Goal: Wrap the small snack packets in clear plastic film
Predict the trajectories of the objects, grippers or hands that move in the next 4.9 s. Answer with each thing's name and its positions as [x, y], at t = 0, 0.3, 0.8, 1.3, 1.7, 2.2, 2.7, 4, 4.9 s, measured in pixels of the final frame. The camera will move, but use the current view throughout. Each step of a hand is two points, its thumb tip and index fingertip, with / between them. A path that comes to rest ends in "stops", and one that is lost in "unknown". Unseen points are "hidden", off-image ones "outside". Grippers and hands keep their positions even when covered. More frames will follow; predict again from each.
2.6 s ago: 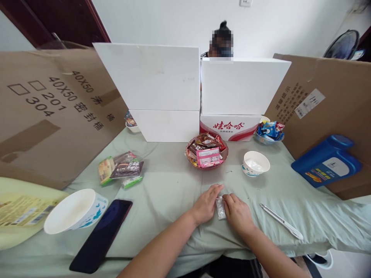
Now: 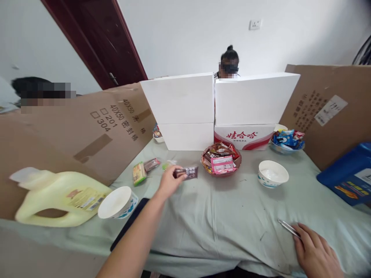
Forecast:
dark brown snack packet: [187, 172] [219, 205] [218, 206] [218, 206] [221, 208] [224, 208] [225, 212] [231, 214] [218, 151]
green-ended cracker packet bundle: [170, 166] [205, 186] [212, 186] [151, 169] [155, 180] stops
clear plastic film sheet: [187, 173] [219, 207] [218, 209] [218, 209] [221, 210] [227, 210] [226, 211] [222, 218] [217, 212]
clear plastic film sheet: [170, 164] [205, 185] [213, 186] [155, 169] [156, 179] stops
white utility knife: [290, 229] [290, 229] [290, 229] [290, 229] [273, 219] [249, 212] [297, 234] stops
left hand: [184, 176]/[182, 171] [215, 216]/[217, 208] [207, 191]/[206, 180] [156, 175]/[154, 166] [216, 218]/[223, 213] [214, 216]/[216, 202] [207, 205]/[206, 205] [225, 220]/[228, 214] [209, 151]/[219, 148]

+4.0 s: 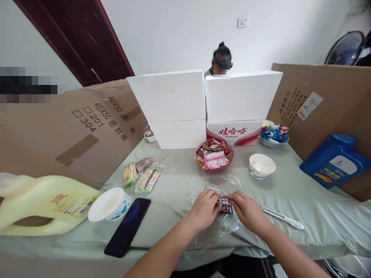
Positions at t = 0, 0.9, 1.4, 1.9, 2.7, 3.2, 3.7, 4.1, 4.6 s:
dark brown snack packet: [224, 205] [211, 147] stops
clear plastic film sheet: [217, 210] [212, 206] [212, 204] [217, 211] [220, 220] [216, 217] [217, 217] [224, 216] [210, 219]
left hand: [219, 211]/[222, 205] [202, 147]/[212, 144] [209, 154]/[214, 149] [201, 223]/[205, 213] [197, 215]/[193, 218] [194, 209]/[192, 199] [221, 223]/[223, 211] [223, 231]/[224, 207] [193, 232]/[192, 205]
right hand: [235, 203]/[228, 202] [233, 200]/[226, 195] [233, 199]/[226, 195] [250, 240]/[244, 218] [246, 229]/[245, 231] [242, 210]/[242, 199] [243, 207]/[242, 199] [251, 200]/[248, 192] [229, 230]/[225, 205]

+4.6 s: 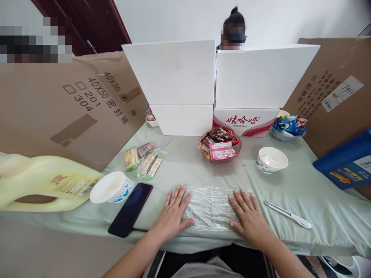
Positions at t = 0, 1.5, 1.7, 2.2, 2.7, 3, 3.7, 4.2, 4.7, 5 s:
clear plastic film sheet: [211, 208] [221, 201] [221, 201] [233, 213] [232, 212] [229, 209] [228, 210] [231, 209] stops
left hand: [195, 220]/[194, 194] [213, 206]/[213, 195] [216, 216]/[211, 191] [236, 233]/[239, 218] [234, 241]/[240, 238] [231, 236]/[238, 234] [223, 206]/[222, 206] [224, 206]/[231, 195] [232, 213]/[237, 203] [230, 217]/[239, 199]
right hand: [231, 221]/[229, 197] [226, 214]/[224, 197] [227, 220]/[230, 194] [264, 251]/[253, 242] [244, 213]/[239, 214] [227, 194]/[225, 196] [232, 204]/[228, 192] [240, 236]/[232, 221] [240, 231]/[232, 228] [239, 224]/[229, 224]

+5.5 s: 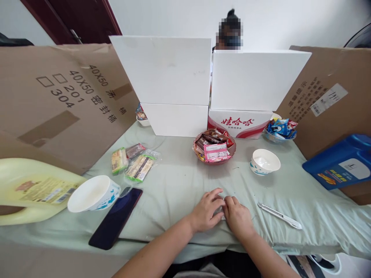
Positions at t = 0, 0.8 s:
left hand: [220, 213]/[226, 204] [213, 198]/[217, 197]
right hand: [225, 203]/[225, 205] [225, 210]/[216, 199]

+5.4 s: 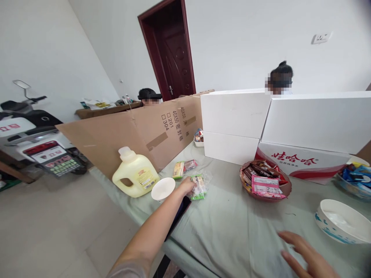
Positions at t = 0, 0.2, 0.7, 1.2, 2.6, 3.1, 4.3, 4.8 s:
green-ended cracker packet bundle: [198, 187] [208, 190] [211, 191] [215, 194] [214, 196] [219, 194] [261, 227] [262, 231]
clear plastic film sheet: [199, 186] [209, 189] [211, 190] [214, 194] [214, 196] [219, 193] [259, 228] [263, 235]
left hand: [197, 183]/[195, 180] [206, 189]/[201, 186] [200, 187]/[207, 182] [198, 200]/[206, 186] [209, 196]/[206, 190] [217, 198]/[221, 189] [249, 228]/[250, 225] [255, 236]/[251, 211]
right hand: [286, 255]/[279, 236] [224, 207]/[227, 189] [223, 199]/[216, 198] [231, 203]/[227, 203] [224, 199]/[219, 194] [225, 198]/[218, 193] [274, 241]/[265, 232] outside

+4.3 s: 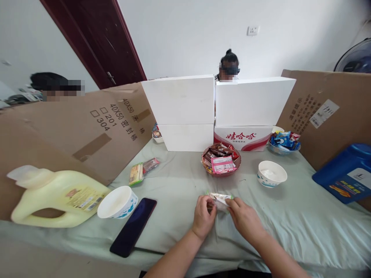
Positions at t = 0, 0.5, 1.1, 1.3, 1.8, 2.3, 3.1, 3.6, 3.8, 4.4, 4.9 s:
green-ended cracker packet bundle: [220, 200] [221, 203] [224, 213] [225, 213] [228, 212] [227, 212] [223, 162] stops
clear plastic film sheet: [220, 202] [223, 205] [232, 211] [225, 209] [227, 212] [229, 216] [228, 211] [222, 216] [224, 215] [227, 224] [227, 217]
white utility knife: hidden [281, 217] [294, 224] stops
left hand: [212, 205]/[213, 202] [218, 209]/[212, 190] [209, 195]/[211, 198] [202, 188]/[202, 185] [226, 226]/[225, 206] [220, 223]/[221, 208] [226, 213]/[227, 210] [221, 209]/[221, 196] [217, 212]/[216, 192] [194, 241]/[198, 245] [197, 223]/[201, 227]
right hand: [230, 207]/[225, 202] [285, 219]/[281, 215] [262, 213]/[256, 203] [267, 229]/[258, 221] [246, 206]/[238, 197] [245, 216]/[239, 206] [243, 217]/[240, 206] [233, 202]/[226, 198] [228, 203]/[231, 187] outside/[244, 238] [262, 255]/[251, 248]

